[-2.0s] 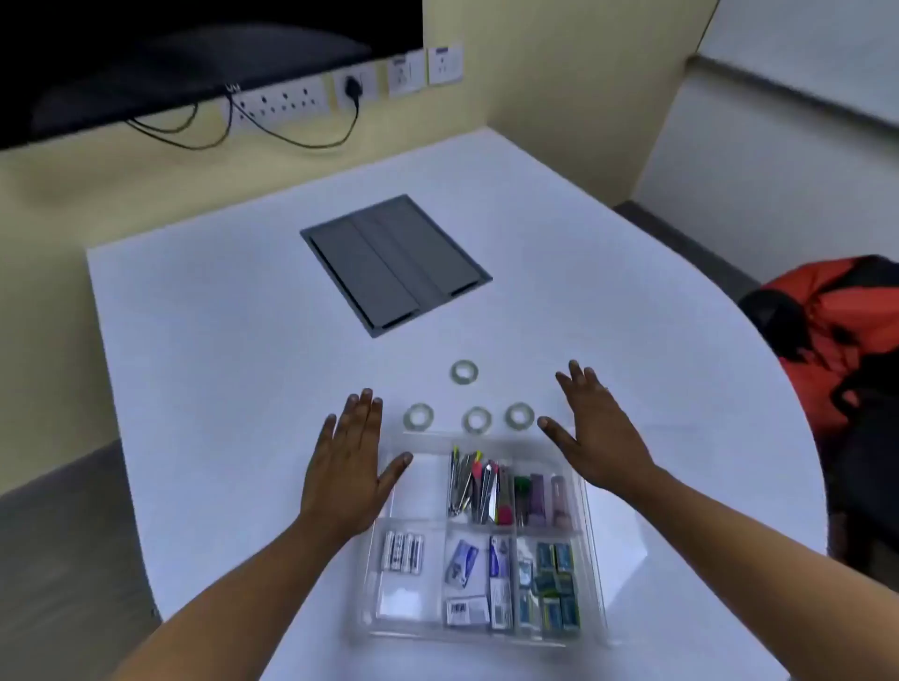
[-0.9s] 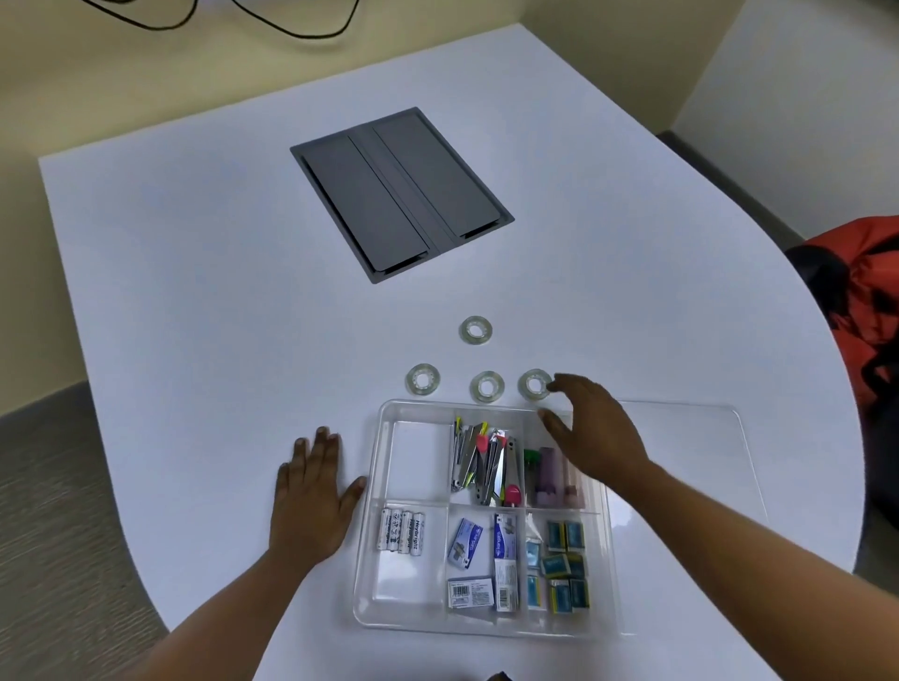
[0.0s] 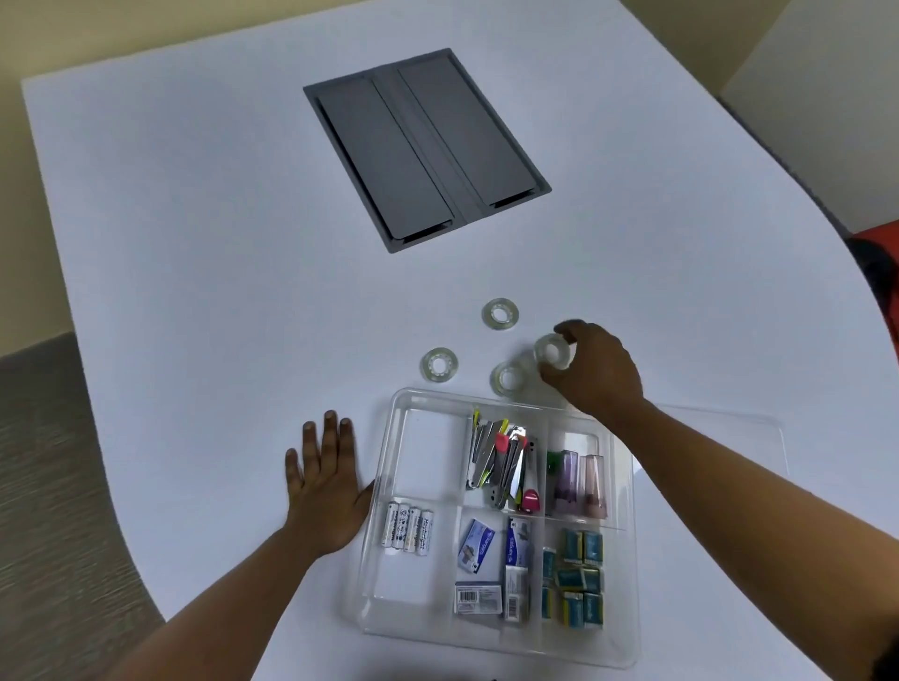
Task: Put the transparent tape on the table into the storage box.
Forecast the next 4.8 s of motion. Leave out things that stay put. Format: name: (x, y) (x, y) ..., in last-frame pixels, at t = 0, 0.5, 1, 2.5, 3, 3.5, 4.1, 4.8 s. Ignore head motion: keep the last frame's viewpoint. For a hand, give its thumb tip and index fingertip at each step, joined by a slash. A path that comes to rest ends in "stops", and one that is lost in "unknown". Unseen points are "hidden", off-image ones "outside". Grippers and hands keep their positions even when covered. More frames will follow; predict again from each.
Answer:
transparent tape roll: (553, 351) (434, 455) (438, 464) (435, 470) hidden hidden hidden hidden
transparent tape roll: (510, 378) (510, 378) (510, 378) (443, 432) (438, 461) (444, 463) stops
left hand: (380, 474)/(341, 422) (370, 464)/(337, 418) (371, 465)/(335, 418) (373, 468)/(339, 419) (373, 466)/(338, 420) (373, 466)/(336, 420) (398, 375)/(388, 359) (449, 367)/(452, 333)
right hand: (537, 368)/(554, 334) (453, 476)/(444, 463) (462, 471)/(442, 459) (434, 461)/(436, 408) (429, 485)/(447, 450) (486, 448)/(491, 416) (545, 441)/(575, 392) (547, 439)/(574, 391)

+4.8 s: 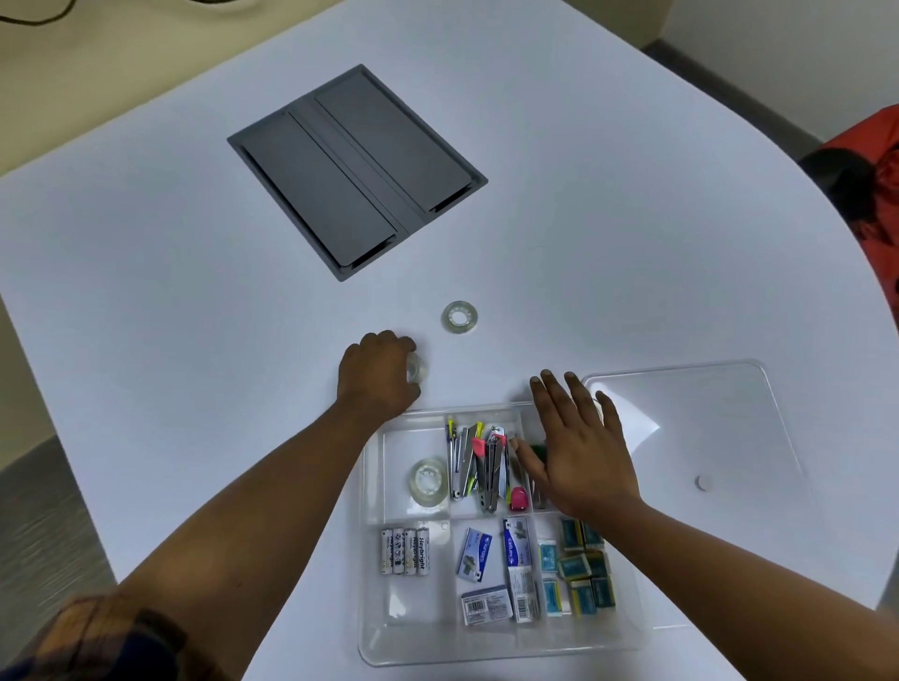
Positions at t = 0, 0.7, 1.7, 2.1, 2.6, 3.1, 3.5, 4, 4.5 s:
transparent tape roll: (413, 368) (403, 447) (402, 448) (402, 448) (402, 448) (402, 448) hidden hidden hidden
transparent tape roll: (459, 316) (459, 316) (459, 316) (463, 316) (448, 316) (388, 405) (398, 442) stops
left hand: (414, 383)/(411, 348) (407, 472)/(408, 456) (441, 370)/(430, 358) (465, 325)/(453, 279) (459, 331)/(444, 306) (396, 428)/(390, 412) (398, 461)/(398, 446) (389, 461)/(394, 455) (398, 469)/(402, 453)

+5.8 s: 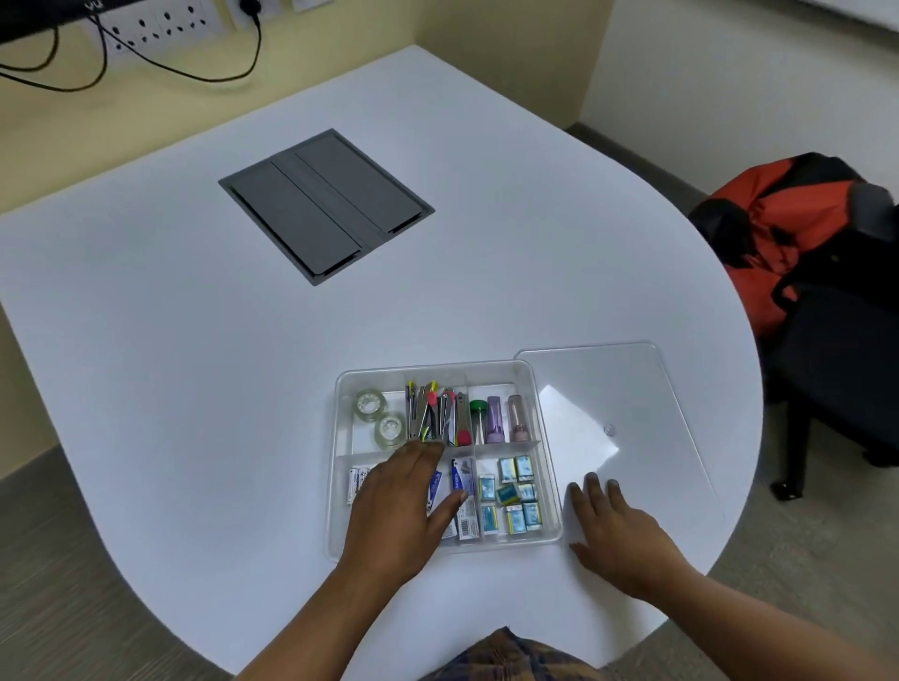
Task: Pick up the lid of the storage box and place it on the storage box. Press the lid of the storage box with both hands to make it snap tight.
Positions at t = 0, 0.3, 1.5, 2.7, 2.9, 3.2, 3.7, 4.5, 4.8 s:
clear plastic lid: (611, 433) (614, 430) (499, 273) (446, 441) (445, 444) (441, 449) (440, 451) (442, 434) (443, 434)
left hand: (462, 488)/(443, 439) (469, 487)/(450, 436) (339, 354)/(304, 317) (356, 454)/(325, 424) (356, 461)/(324, 427) (358, 477)/(323, 437) (352, 552)/(344, 423) (363, 484)/(340, 388) (355, 460)/(339, 363)
right hand: (573, 540)/(579, 480) (623, 555)/(584, 490) (641, 303)/(640, 281) (524, 439)/(550, 399) (514, 457)/(544, 402) (510, 472)/(538, 395) (527, 550)/(530, 408) (521, 468)/(516, 356) (510, 444)/(519, 337)

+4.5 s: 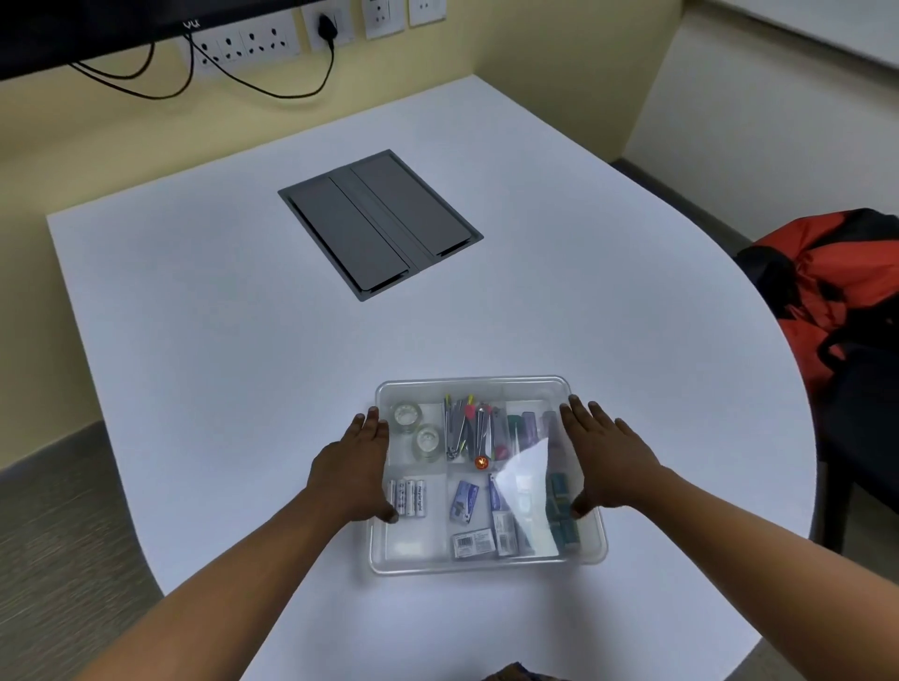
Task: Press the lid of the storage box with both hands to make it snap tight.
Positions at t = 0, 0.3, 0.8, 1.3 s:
left hand: (400, 510)/(384, 409) (393, 485)/(385, 384) (390, 486)/(386, 386) (408, 444)/(388, 361)
right hand: (562, 513)/(564, 395) (551, 486)/(567, 376) (547, 487)/(562, 376) (531, 425)/(556, 346)

